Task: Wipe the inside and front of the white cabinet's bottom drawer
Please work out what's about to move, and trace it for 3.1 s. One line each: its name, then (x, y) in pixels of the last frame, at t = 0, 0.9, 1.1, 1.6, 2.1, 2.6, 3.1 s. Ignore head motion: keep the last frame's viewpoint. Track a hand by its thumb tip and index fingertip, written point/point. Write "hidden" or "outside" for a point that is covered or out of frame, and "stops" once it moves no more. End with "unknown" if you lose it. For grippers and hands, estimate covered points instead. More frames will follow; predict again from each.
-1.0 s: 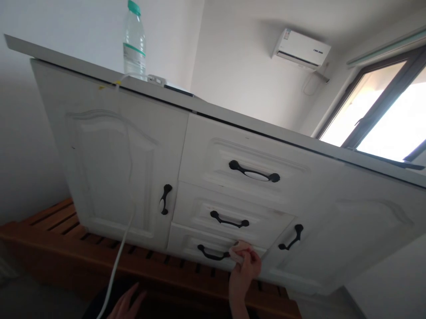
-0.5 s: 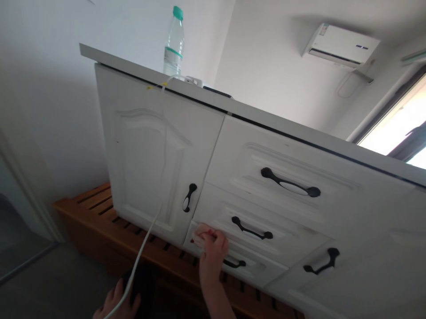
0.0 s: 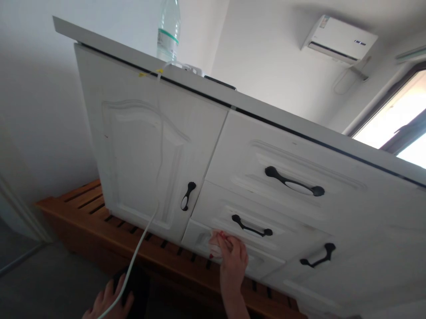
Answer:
pale pink cloth: (218, 245) (208, 239) (186, 231) (214, 252) (255, 285) (192, 248) (186, 235)
left hand: (125, 297)/(123, 279) (130, 295)/(130, 276) (129, 293)/(127, 276) (127, 296)/(124, 278) (132, 294)/(130, 276) (125, 295)/(123, 278) (131, 290)/(127, 275)
right hand: (228, 252)/(218, 235) (212, 243)/(208, 232) (180, 234)/(176, 225) (209, 257)/(202, 246) (267, 288)/(253, 271) (188, 250)/(183, 245) (179, 242)/(177, 238)

